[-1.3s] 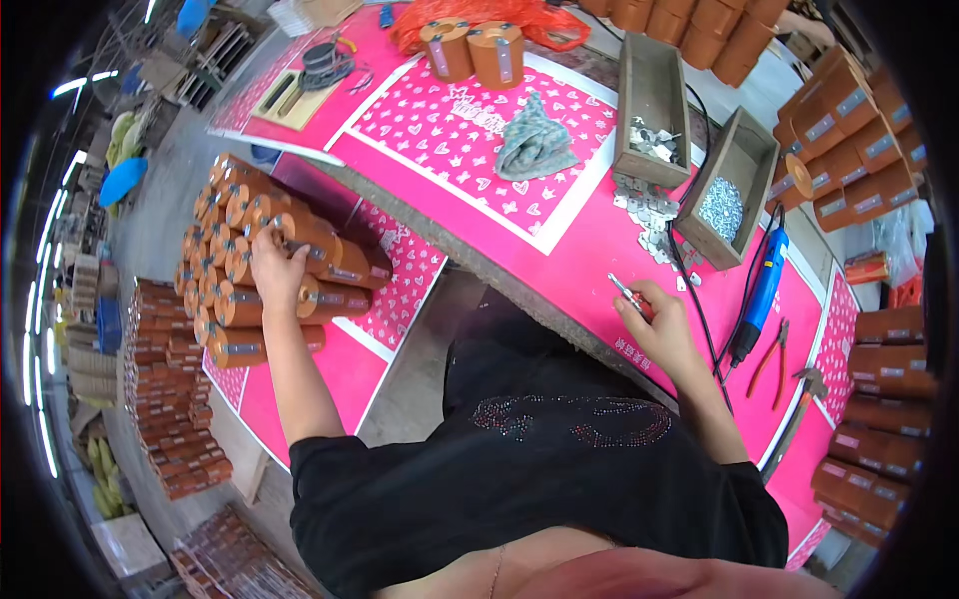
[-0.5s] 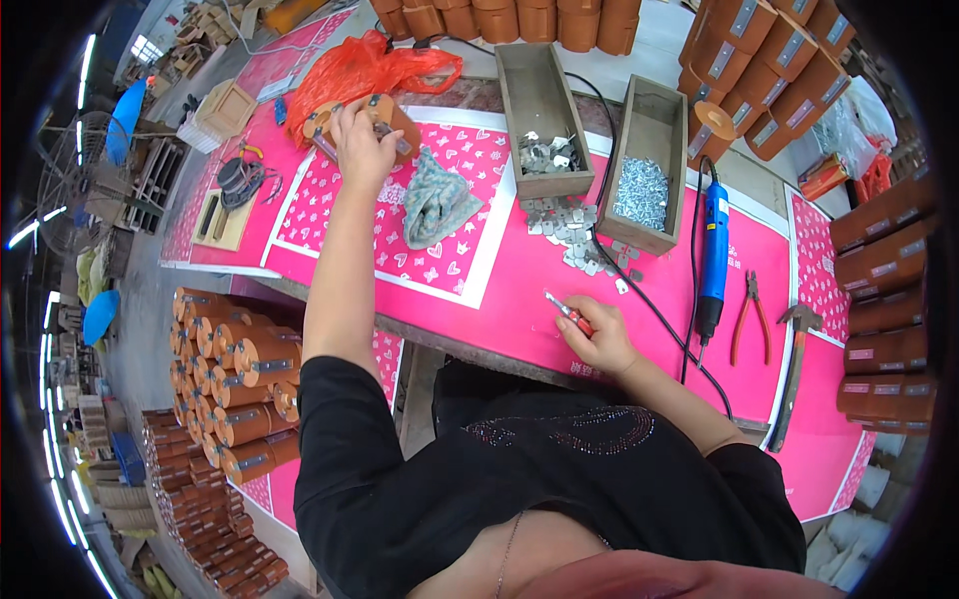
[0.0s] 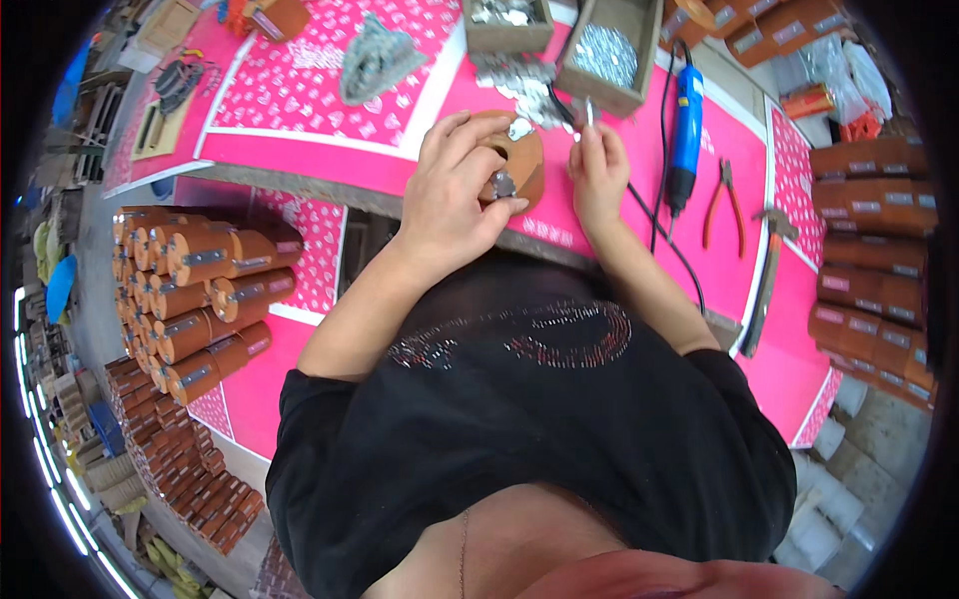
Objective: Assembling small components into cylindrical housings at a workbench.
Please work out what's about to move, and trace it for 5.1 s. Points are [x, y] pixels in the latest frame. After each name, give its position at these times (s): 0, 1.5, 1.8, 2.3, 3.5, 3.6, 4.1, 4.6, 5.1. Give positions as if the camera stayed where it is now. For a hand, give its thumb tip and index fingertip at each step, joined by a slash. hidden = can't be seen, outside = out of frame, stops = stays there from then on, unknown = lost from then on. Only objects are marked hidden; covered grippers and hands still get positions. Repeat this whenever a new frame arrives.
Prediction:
brown cylindrical housing with metal tabs: [506, 162] [532, 171] [531, 172] [533, 173] [529, 172] [527, 175] [531, 169] stops
red-handled metal hand tool: [589, 120] [596, 199] [594, 199] [582, 198] [561, 188] [558, 184] [562, 189] [564, 192] [547, 196]
left hand: [510, 203]/[503, 169] [546, 210]/[537, 188] [547, 209]/[538, 188] [552, 209]/[540, 186] [561, 204]/[547, 188] [563, 209]/[547, 185] [556, 212]/[546, 187] stops
right hand: [584, 132]/[579, 128] [589, 212]/[576, 178] [589, 207]/[577, 176] [580, 210]/[559, 183] [569, 189]/[608, 179] [578, 200]/[603, 182] [556, 200]/[587, 188] [584, 212]/[610, 203] [571, 192]/[579, 173]

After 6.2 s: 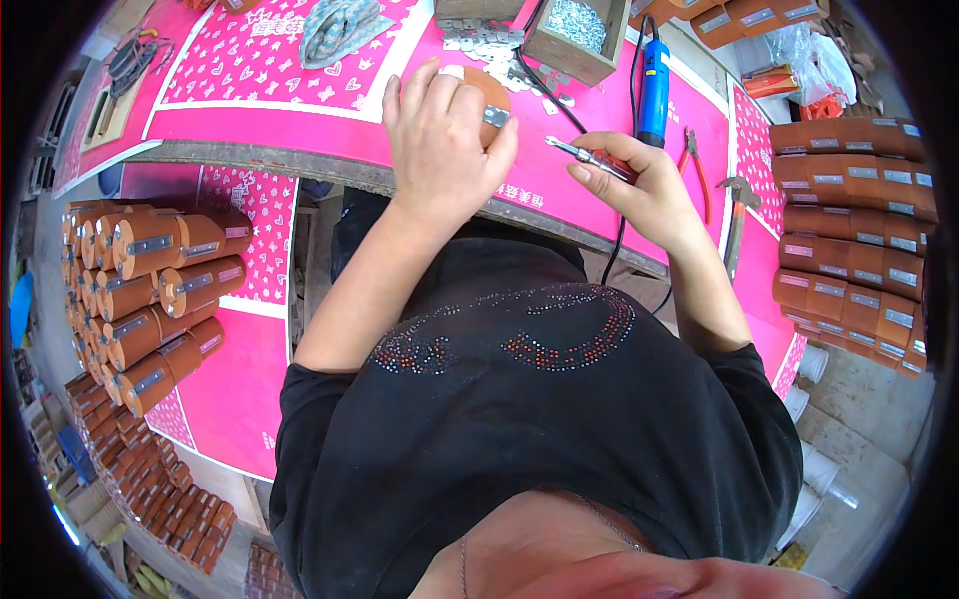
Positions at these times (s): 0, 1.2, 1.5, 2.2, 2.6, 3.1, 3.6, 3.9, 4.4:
brown cylindrical housing with metal tabs: [477, 106] [473, 127] [470, 128] [474, 119] [468, 114] [469, 111] [463, 118] [460, 115] [444, 116]
red-handled metal hand tool: [593, 159] [504, 120] [495, 130] [495, 127] [490, 134] hidden hidden hidden [562, 143]
left hand: [507, 125]/[476, 107] [484, 157]/[465, 143] [482, 158]/[455, 157] [490, 164]/[470, 138] [484, 159]/[472, 134] [483, 162]/[469, 147] [483, 162]/[457, 153] [474, 160]/[464, 133] [448, 184]/[434, 129]
right hand: [575, 172]/[576, 150] [508, 130]/[498, 109] [521, 125]/[526, 114] [500, 128]/[508, 119] [510, 128]/[511, 119] [518, 140]/[529, 128] [503, 132]/[495, 119] [503, 134]/[504, 116] [546, 158]/[556, 136]

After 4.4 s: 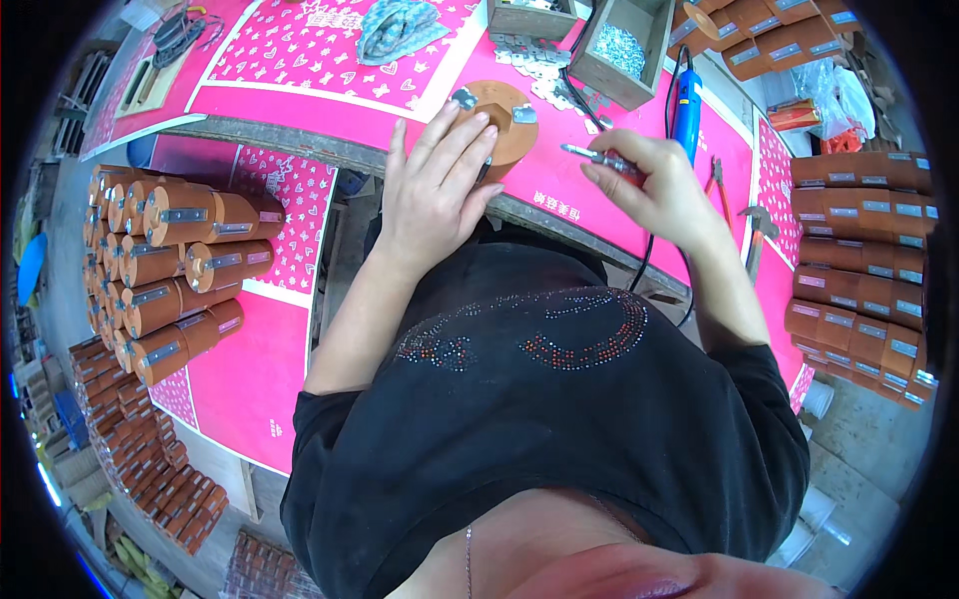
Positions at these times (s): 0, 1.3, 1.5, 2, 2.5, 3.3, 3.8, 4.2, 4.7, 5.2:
brown cylindrical housing with metal tabs: [499, 126] [475, 103] [476, 104] [471, 107] [470, 103] [294, 174] [177, 269] [176, 270] stops
red-handled metal hand tool: [605, 160] [614, 169] [614, 172] [610, 174] [609, 177] [596, 158] [578, 154] [565, 154] [519, 154] [518, 161]
left hand: [497, 189]/[490, 137] [495, 122]/[469, 115] [495, 123]/[469, 118] [495, 143]/[465, 105] [483, 143]/[472, 107] [318, 204]/[270, 189] [181, 272]/[159, 281] [173, 268]/[148, 277] [216, 9]/outside outside
right hand: [591, 172]/[600, 154] [598, 180]/[600, 158] [596, 182]/[598, 161] [591, 184]/[593, 163] [591, 186]/[592, 163] [583, 166]/[581, 144] [565, 161]/[563, 141] [554, 163]/[552, 143] [511, 158]/[513, 144] [505, 164]/[506, 149]

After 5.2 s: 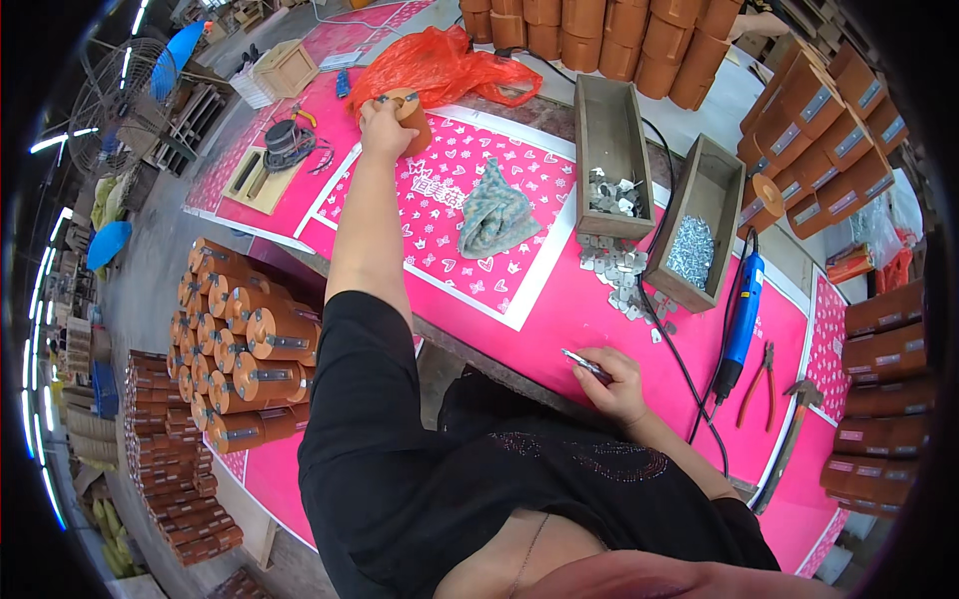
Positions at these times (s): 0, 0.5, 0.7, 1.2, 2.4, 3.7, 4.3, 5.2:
brown cylindrical housing with metal tabs: [403, 121] [493, 274] [559, 337] [603, 361] [607, 363] [599, 366] stops
red-handled metal hand tool: [589, 367] [614, 336] [663, 319] [667, 345] [648, 351] [648, 408] [637, 391] [607, 394]
left hand: [413, 134]/[392, 105] [513, 321]/[487, 282] [581, 380]/[560, 350] [594, 398]/[602, 366] [609, 392]/[604, 371] [594, 402]/[594, 382] [596, 400]/[597, 380] [602, 400]/[593, 383]
right hand: [578, 369]/[580, 355] [615, 340]/[613, 327] [666, 330]/[658, 324] [671, 352]/[665, 343] [646, 360]/[645, 350] [638, 409]/[641, 383] [632, 401]/[636, 379] [599, 401]/[607, 378]

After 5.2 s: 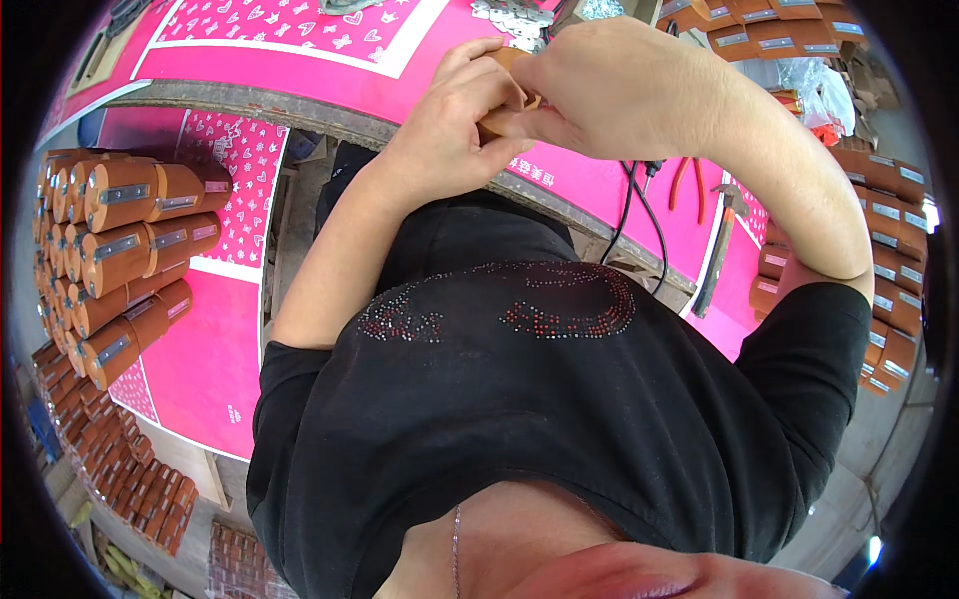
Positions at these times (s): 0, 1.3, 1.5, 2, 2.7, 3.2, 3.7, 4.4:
brown cylindrical housing with metal tabs: [509, 90] [497, 78] [497, 77] [504, 85] [533, 98] [521, 78] [491, 59] [509, 77]
red-handled metal hand tool: [542, 105] hidden hidden hidden [639, 76] [612, 161] [586, 170] [580, 168]
left hand: [526, 135]/[513, 108] [518, 137]/[514, 114] [518, 137]/[516, 116] [513, 135]/[515, 110] [525, 141]/[512, 107] [493, 126]/[487, 87] [485, 93]/[467, 67] [493, 128]/[476, 97]
right hand: [532, 114]/[540, 84] [548, 100]/[560, 98] [566, 117]/[581, 108] [572, 117]/[579, 105] [619, 92]/[621, 72] [602, 161]/[601, 155] [578, 171]/[576, 162] [570, 169]/[571, 160]

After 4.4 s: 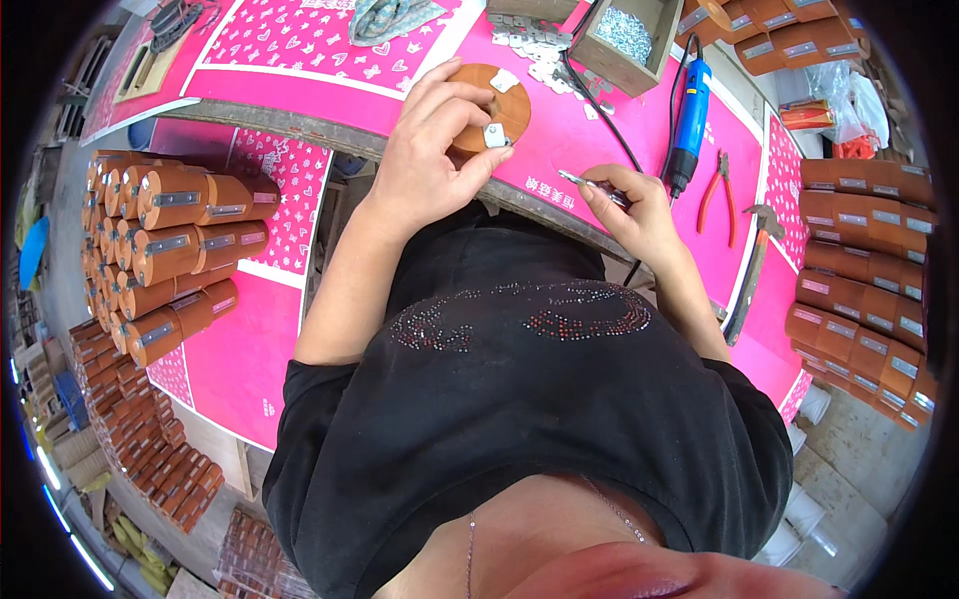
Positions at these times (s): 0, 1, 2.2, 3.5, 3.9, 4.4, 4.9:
brown cylindrical housing with metal tabs: [490, 108] [229, 280] [204, 276] [204, 276] [204, 276] hidden hidden
red-handled metal hand tool: [595, 189] [567, 165] [504, 196] [549, 173] [555, 171] [555, 177] [556, 181]
grey-green cloth rag: [394, 18] [394, 18] [394, 18] outside outside [183, 26] [213, 32]
left hand: [502, 152]/[483, 124] [270, 270]/[237, 258] [314, 215]/[282, 205] [389, 30]/outside [267, 6]/[254, 0] [180, 45]/[162, 51] outside
right hand: [584, 190]/[586, 181] [572, 170]/[572, 165] [501, 209]/[495, 185] [536, 180]/[543, 161] [539, 180]/[546, 162] [541, 184]/[548, 165] [542, 188]/[549, 167]

